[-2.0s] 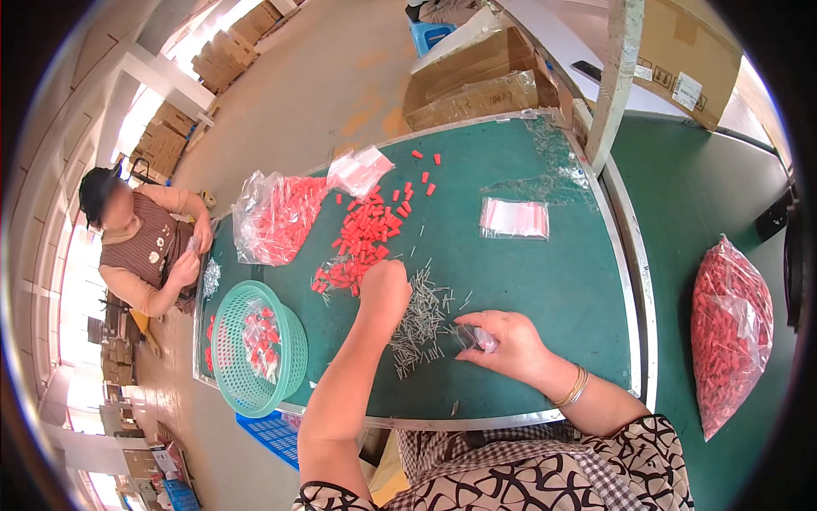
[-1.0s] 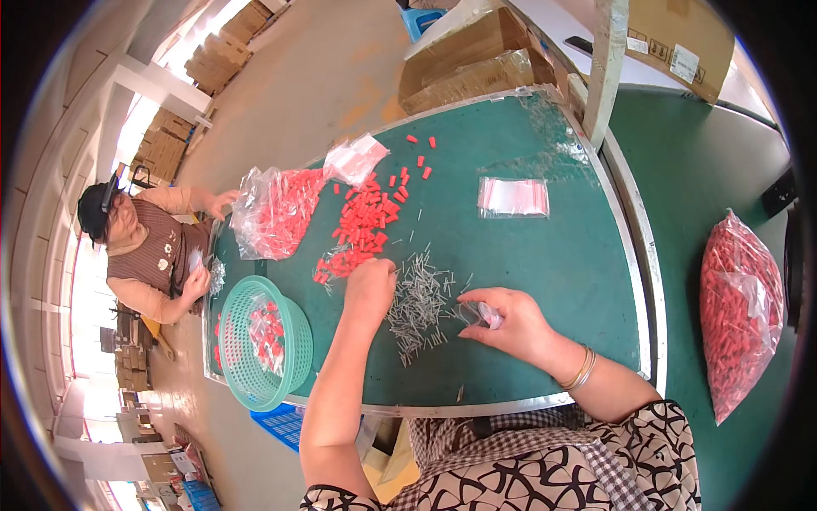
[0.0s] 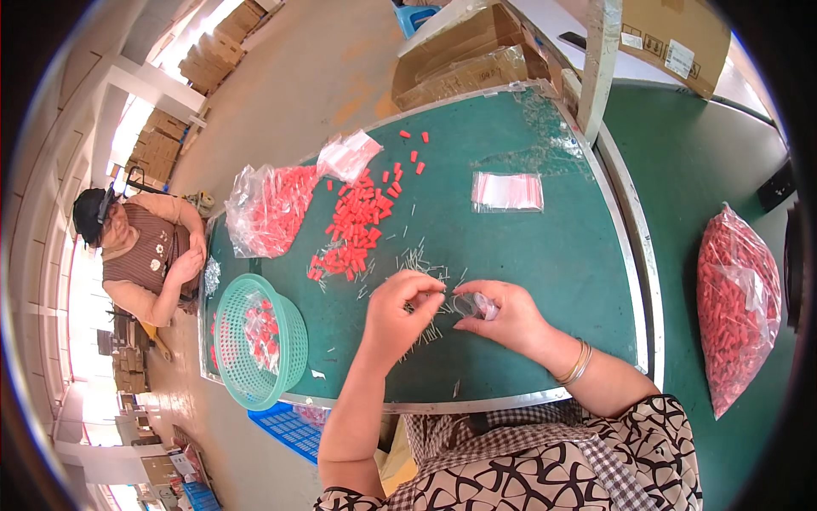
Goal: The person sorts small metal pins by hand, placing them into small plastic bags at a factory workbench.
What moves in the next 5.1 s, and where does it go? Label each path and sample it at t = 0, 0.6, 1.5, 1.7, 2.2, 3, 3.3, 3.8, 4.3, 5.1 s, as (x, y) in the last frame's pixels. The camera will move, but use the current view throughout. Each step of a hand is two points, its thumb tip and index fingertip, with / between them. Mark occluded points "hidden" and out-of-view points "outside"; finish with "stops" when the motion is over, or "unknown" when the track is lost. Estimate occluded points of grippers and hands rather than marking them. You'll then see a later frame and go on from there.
small clear zip bag: (466, 304) (467, 305) (469, 294) (473, 293) (463, 296) (466, 310) (459, 293) (246, 326) hidden hidden
folded bunch of empty zip bags: (486, 307) (488, 308) (489, 297) (491, 298) (488, 300) (495, 295) (500, 290) (503, 281) (486, 295) (498, 277)
left hand: (435, 296)/(436, 288) (381, 241)/(376, 230) (454, 302)/(455, 288) (459, 302)/(455, 284) (454, 306)/(453, 301) (460, 302)/(459, 300) (444, 303)/(441, 301) (256, 346)/(254, 344) (474, 308)/(469, 299) (435, 299)/(426, 286)
right hand: (460, 327)/(460, 293) (463, 328)/(464, 295) (464, 313)/(467, 283) (464, 312)/(468, 283) (466, 311)/(462, 284) (474, 299)/(474, 297) (477, 291)/(477, 290) (481, 288)/(471, 281) (475, 294)/(449, 289) (483, 281)/(472, 271)

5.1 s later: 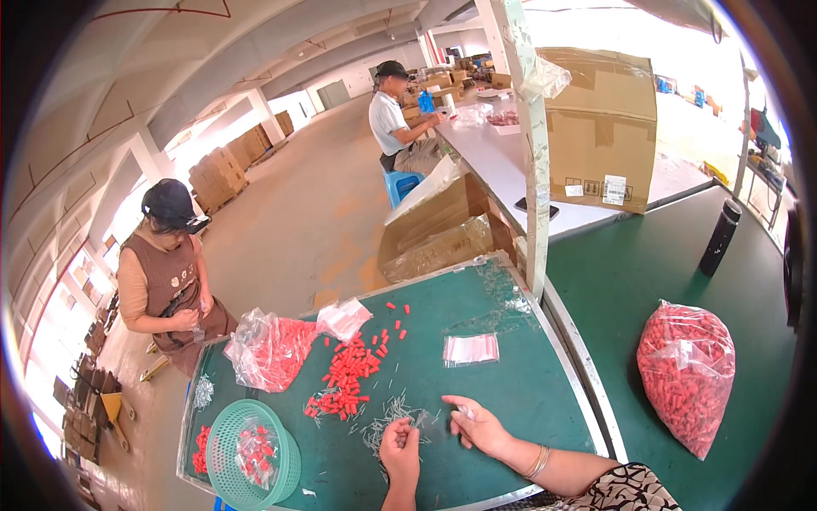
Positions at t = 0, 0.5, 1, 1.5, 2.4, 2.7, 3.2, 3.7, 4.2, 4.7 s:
small clear zip bag: (423, 423) (428, 422) (448, 440) (447, 438) (445, 436) (444, 436) (440, 427) (446, 429) (443, 423) (439, 437)
folded bunch of empty zip bags: (466, 411) (473, 411) (471, 426) (467, 427) (467, 427) (468, 426) (472, 425) (467, 434) (467, 434) (455, 443)
left hand: (415, 432)/(407, 422) (415, 428)/(406, 412) (435, 436)/(433, 421) (440, 434)/(440, 431) (436, 430)/(437, 426) (435, 430)/(436, 426) (435, 430)/(428, 425) (440, 437)/(436, 436) (442, 433)/(432, 418) (442, 440)/(426, 412)
right hand: (454, 415)/(445, 409) (456, 411)/(449, 409) (450, 435)/(448, 432) (447, 437)/(454, 439) (447, 435)/(448, 437) (448, 432)/(446, 434) (451, 432)/(454, 432) (453, 437)/(459, 435) (455, 435)/(460, 433) (449, 455)/(430, 428)

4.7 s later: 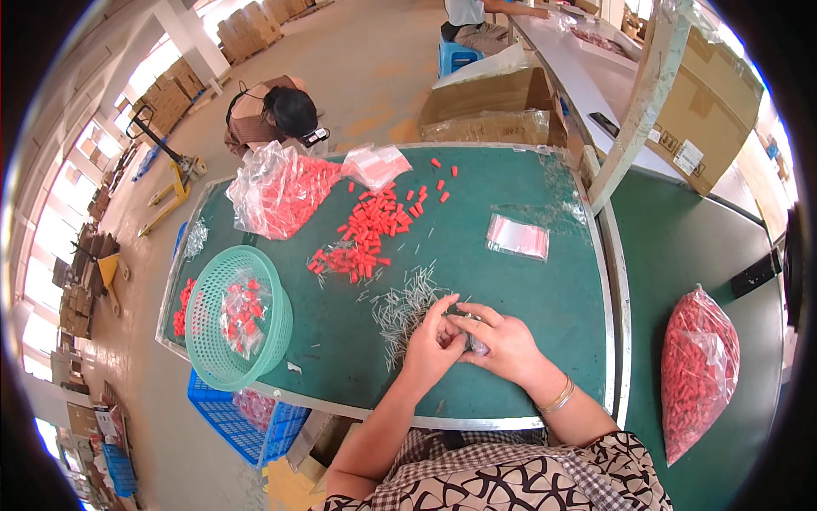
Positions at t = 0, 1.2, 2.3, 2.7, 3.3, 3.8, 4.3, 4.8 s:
left hand: (460, 337)/(452, 298) (368, 265)/(364, 260) (459, 331)/(464, 320) (403, 291)/(404, 278) (398, 282)/(401, 283) (410, 281)/(414, 274) (407, 284)/(409, 278) (406, 278)/(406, 276)

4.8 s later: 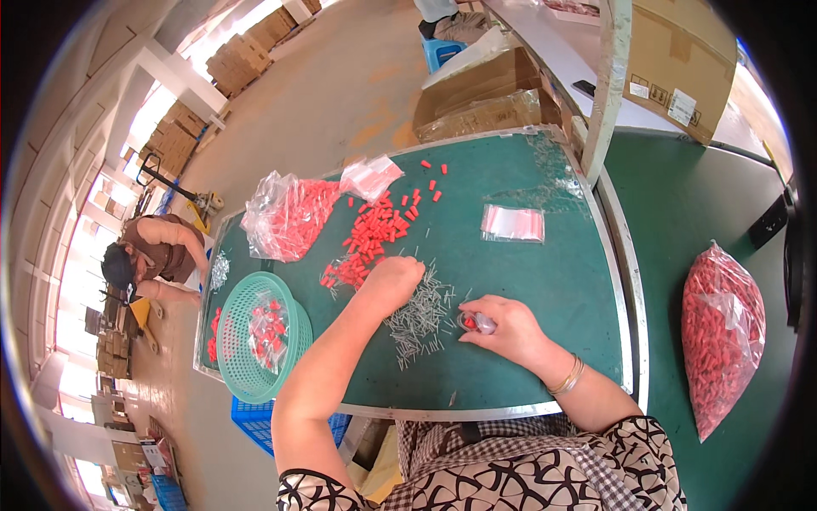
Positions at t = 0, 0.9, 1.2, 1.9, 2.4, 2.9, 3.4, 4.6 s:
pinch of metal pins: hidden (414, 267) (417, 264) (461, 312) hidden hidden hidden hidden
left hand: (412, 279)/(411, 277) (407, 272)/(402, 269) (408, 271)/(405, 266) (454, 317)/(453, 310) (459, 325)/(468, 317) (437, 330)/(450, 321) (450, 321)/(452, 312) (444, 321)/(442, 318)
right hand: (469, 339)/(466, 310) (468, 341)/(466, 313) (466, 341)/(465, 314) (467, 335)/(467, 308) (468, 330)/(471, 298) (467, 333)/(468, 299) (471, 318)/(468, 320) (476, 314)/(475, 315)

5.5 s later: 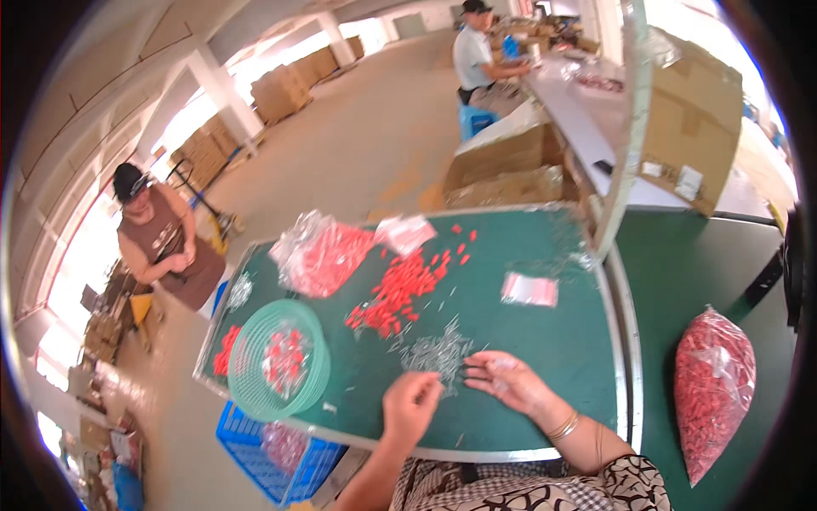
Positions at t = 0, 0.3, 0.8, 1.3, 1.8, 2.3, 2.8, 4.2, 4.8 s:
folded bunch of empty zip bags: (503, 365) (508, 363) (504, 367) (524, 352) (522, 362) (512, 369) (508, 369) stops
left hand: (428, 383)/(427, 379) (497, 381)/(496, 375) (490, 376)/(489, 374) (463, 366)/(466, 364) (464, 367)/(466, 364) (471, 370)/(471, 366) (476, 372)/(476, 363) (466, 370)/(464, 359) (473, 374)/(474, 368)
right hand: (493, 363)/(476, 356) (494, 363)/(478, 355) (492, 363)/(476, 358) (506, 350)/(497, 341) (501, 355)/(503, 374) (488, 372)/(486, 372) (484, 374)/(484, 371) (479, 382)/(484, 385) (484, 376)/(481, 375)

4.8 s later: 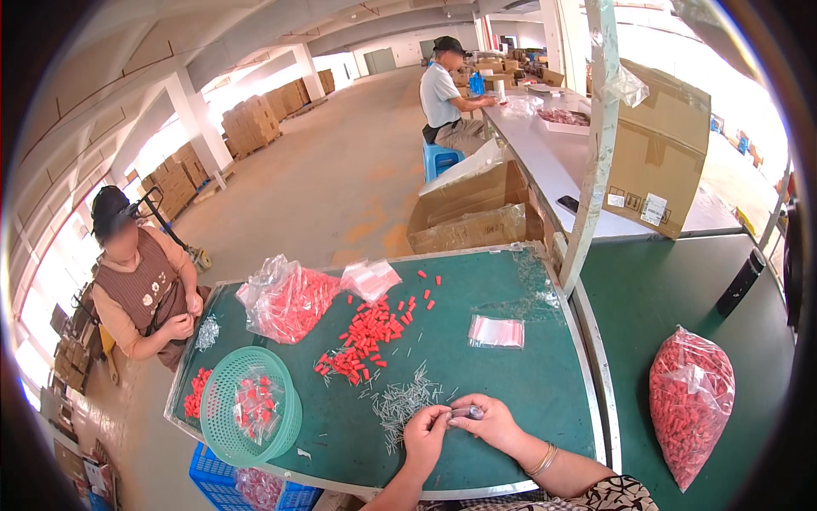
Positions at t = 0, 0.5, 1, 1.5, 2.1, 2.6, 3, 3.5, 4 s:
right hand: (456, 417)/(453, 416) (462, 409)/(461, 410) (460, 413)/(458, 412) (465, 404)/(465, 405) (460, 410)/(461, 409) (465, 404)/(462, 405) (461, 410)/(458, 409) (462, 411)/(462, 410) (458, 416)/(469, 421)

